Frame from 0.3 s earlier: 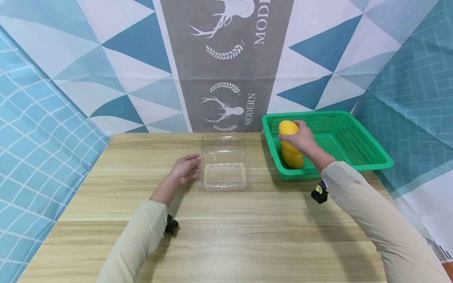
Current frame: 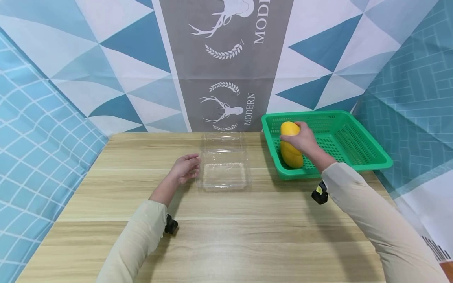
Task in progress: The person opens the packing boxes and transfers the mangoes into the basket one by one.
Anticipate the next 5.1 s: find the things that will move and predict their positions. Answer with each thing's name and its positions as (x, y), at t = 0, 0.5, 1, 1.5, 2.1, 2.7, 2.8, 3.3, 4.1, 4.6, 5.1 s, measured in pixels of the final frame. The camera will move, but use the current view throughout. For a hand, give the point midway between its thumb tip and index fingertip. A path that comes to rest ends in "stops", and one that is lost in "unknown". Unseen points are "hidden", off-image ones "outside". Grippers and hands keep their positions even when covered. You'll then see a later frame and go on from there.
yellow mango: (292, 138) (297, 139) (301, 140) (305, 141) (309, 143) (312, 145) stops
right hand: (287, 129) (292, 130) (296, 131) (299, 133) (305, 135) (308, 137) (309, 137) (310, 138) (309, 140) stops

